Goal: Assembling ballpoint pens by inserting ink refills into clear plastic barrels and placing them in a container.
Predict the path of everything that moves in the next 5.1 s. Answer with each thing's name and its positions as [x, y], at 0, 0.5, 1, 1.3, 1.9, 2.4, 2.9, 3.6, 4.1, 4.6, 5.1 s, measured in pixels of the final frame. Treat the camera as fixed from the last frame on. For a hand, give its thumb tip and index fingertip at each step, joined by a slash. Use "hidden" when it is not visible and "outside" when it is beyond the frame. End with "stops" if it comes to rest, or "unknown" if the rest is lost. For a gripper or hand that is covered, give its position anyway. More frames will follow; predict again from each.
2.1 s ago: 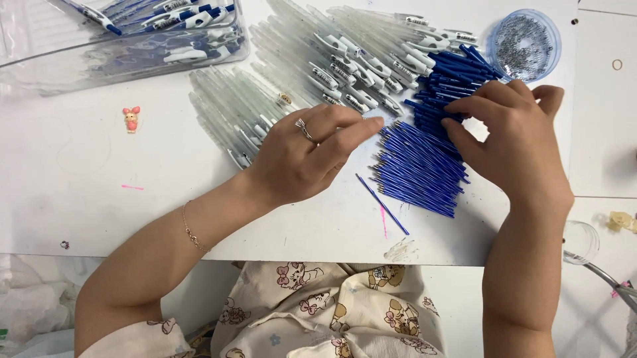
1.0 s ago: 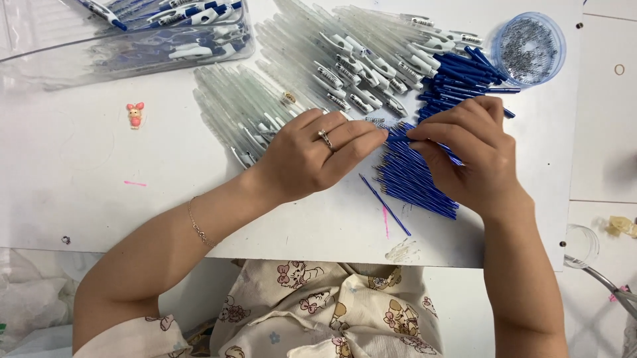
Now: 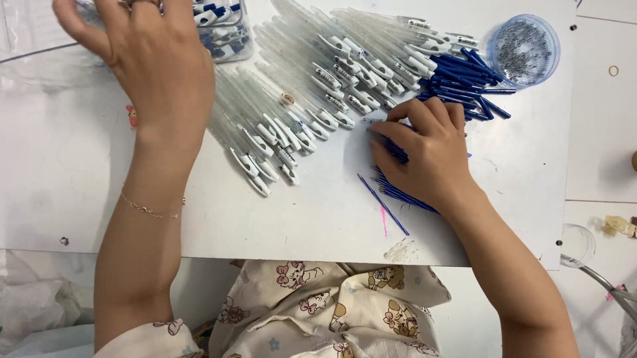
clear pen barrel with white clip: [225, 47] [184, 8] stops
clear pen barrel with white clip: hidden [343, 124] [353, 131] [361, 137] [378, 150] hidden hidden [380, 153] [358, 134] [358, 155] [359, 147]
thin blue ink refill: hidden hidden [388, 132] [386, 133] hidden hidden hidden [386, 155] [379, 135] hidden hidden
blue pen plunger: [496, 107] [496, 107] [496, 107] [496, 107] [496, 107] [496, 107] [496, 107] [496, 107] [496, 107] [509, 89] [399, 144]
left hand: [162, 13]/outside [338, 122]/[344, 114] [357, 125]/[369, 121] [363, 133]/[375, 129] [374, 144]/[381, 143] [361, 129]/[377, 124] [361, 127]/[374, 125] [374, 152]/[375, 150] [362, 142]/[351, 135] [372, 132]/[378, 125] [356, 115]/[375, 102]
right hand: [379, 139]/[376, 128] [406, 122]/[405, 120] [389, 143]/[401, 149] [391, 143]/[402, 148] [413, 158]/[415, 145] [417, 155]/[419, 147] [427, 140]/[425, 139] [378, 159]/[393, 141] [506, 125]/[515, 113] [520, 106]/[532, 94] [429, 145]/[425, 153]

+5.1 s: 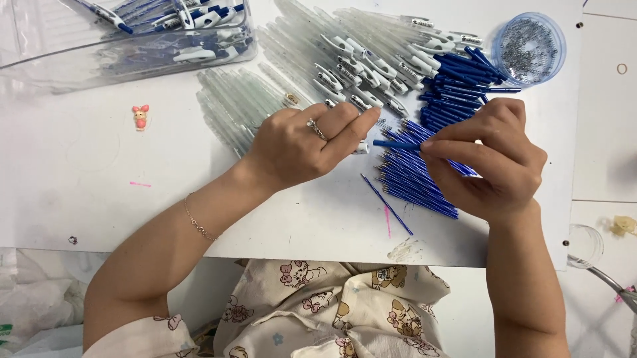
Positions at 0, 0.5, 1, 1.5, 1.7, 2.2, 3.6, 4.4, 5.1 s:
clear pen barrel with white clip: [358, 148] [361, 146] [368, 150] [371, 155] [372, 157] [351, 134] hidden hidden hidden
blue pen plunger: [397, 145] [399, 142] [385, 150] [383, 148] [382, 155] [377, 139] hidden hidden hidden
thin blue ink refill: hidden hidden hidden hidden hidden hidden [383, 134] [385, 135] [418, 146]
left hand: [355, 116]/[374, 103] [364, 133]/[372, 105] [366, 134]/[359, 138] [364, 141]/[354, 142] [372, 147]/[354, 144] [354, 124]/[353, 129] [364, 121]/[356, 125] [370, 122]/[357, 125] [319, 131]/[333, 119]
right hand: [430, 145]/[425, 154] [431, 137]/[425, 152] [397, 154]/[399, 153] [384, 146]/[391, 142] [387, 149]/[389, 153] [379, 188]/[376, 135] [393, 128]/[384, 128] [396, 131]/[391, 131] [403, 132]/[401, 131]

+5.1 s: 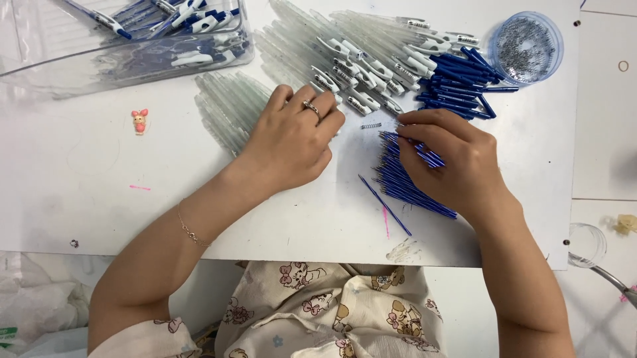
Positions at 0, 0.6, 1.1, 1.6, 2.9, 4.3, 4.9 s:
clear pen barrel with white clip: [358, 136] [355, 138] [361, 133] [356, 142] [354, 127] [256, 63] hidden
thin blue ink refill: [418, 147] [371, 140] [372, 134] [375, 140] hidden hidden hidden
left hand: [319, 134]/[333, 121] [349, 128]/[354, 130] [363, 123]/[365, 128] [364, 143]/[365, 130] [346, 126]/[366, 114] [315, 65]/[323, 59] [288, 68]/[300, 55]
right hand: [402, 133]/[401, 133] [391, 138]/[382, 140] [384, 132]/[380, 142] [407, 173]/[451, 177] [487, 116]/[484, 106] [388, 150]/[395, 117] [443, 129]/[442, 114]

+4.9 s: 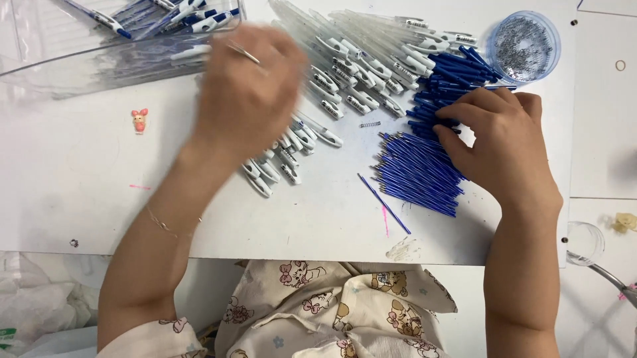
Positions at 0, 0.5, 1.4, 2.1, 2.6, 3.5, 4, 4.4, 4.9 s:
clear pen barrel with white clip: [324, 134] [339, 134] [358, 140] [361, 142] [359, 139] [357, 134] [360, 134] [377, 137] [359, 130]
thin blue ink refill: hidden hidden [399, 139] [385, 143] [380, 145] [384, 135] [379, 133] [385, 134] [401, 130]
small metal spring: [370, 124] [370, 124] [367, 142] [369, 143] [370, 145] [375, 135] [373, 134] hidden hidden
left hand: [286, 69]/[298, 55] [349, 143]/[359, 126] [358, 134]/[365, 126] [359, 134]/[366, 129] [362, 140]/[368, 132] [347, 129]/[357, 122] [352, 134]/[364, 124] [368, 139]/[376, 125] [360, 132]/[384, 123]
right hand: [442, 128]/[441, 113] [436, 129]/[433, 121] [418, 148]/[412, 140] [408, 145]/[405, 145] [399, 146]/[397, 146] [407, 137]/[397, 138] [407, 133]/[391, 132] [406, 136]/[389, 137] [458, 116]/[454, 96]

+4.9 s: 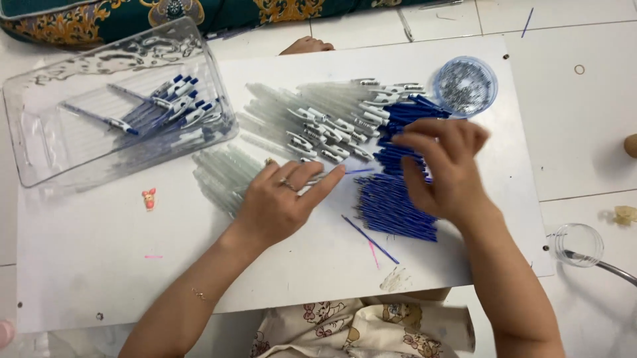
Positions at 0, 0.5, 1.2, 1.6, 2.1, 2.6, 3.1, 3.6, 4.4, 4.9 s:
clear pen barrel with white clip: [318, 178] [320, 180] [325, 183] [333, 164] [318, 170] [336, 181] [341, 207] [326, 169] [346, 182] hidden
thin blue ink refill: [358, 171] [344, 176] hidden hidden hidden hidden hidden hidden hidden hidden
blue pen plunger: hidden hidden [425, 140] [358, 163] [358, 164] [361, 161] [343, 198] [355, 172] [354, 181] hidden
left hand: [325, 178]/[343, 167] [321, 178]/[330, 179] [326, 186]/[340, 170] [323, 172]/[328, 154] [317, 170]/[335, 157] [333, 175]/[333, 154] [341, 190]/[340, 188] [321, 173]/[319, 156] [331, 179]/[339, 167] [159, 116]/[160, 104]
right hand: [407, 151]/[396, 137] [446, 137]/[429, 131] [434, 149]/[431, 138] [411, 149]/[394, 143] [373, 167]/[370, 158] [387, 171]/[379, 160] [352, 198]/[341, 171] [383, 177]/[383, 167] [356, 184]/[355, 179] [375, 170]/[370, 164]

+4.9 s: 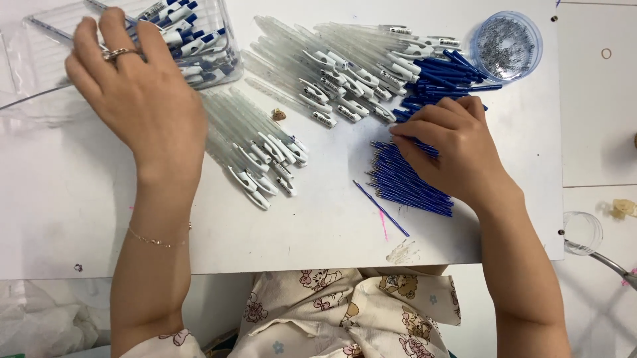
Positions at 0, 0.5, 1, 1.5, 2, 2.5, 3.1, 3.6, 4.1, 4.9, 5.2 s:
clear pen barrel with white clip: [317, 115] [322, 119] [323, 134] [324, 135] [325, 136] [326, 136] [325, 136] [325, 136] [324, 137] [335, 142] [345, 169]
thin blue ink refill: hidden [409, 155] [471, 104] [528, 56] [527, 56] [536, 50] [547, 45] [467, 87] [381, 131] [398, 129] [390, 153]
pinch of small metal springs: hidden hidden hidden hidden hidden hidden [521, 42] [448, 79] [364, 122] [354, 126] [354, 126]
left hand: [150, 46]/[151, 30] [301, 122]/[312, 117] [313, 124]/[317, 121] [310, 128]/[321, 120] [311, 130]/[321, 123] [311, 126]/[320, 122] [310, 127]/[319, 121] [312, 128]/[319, 122] [310, 124]/[319, 125] [332, 131]/[342, 125] [352, 151]/[358, 153]
right hand: [400, 139]/[394, 131] [402, 170]/[400, 154] [507, 60]/[501, 55] [512, 64]/[512, 57] [497, 59]/[517, 40] [516, 52]/[518, 46] [522, 46]/[523, 45] [448, 78]/[444, 78] [383, 120]/[370, 118] [378, 127]/[382, 119] [360, 162]/[371, 157]

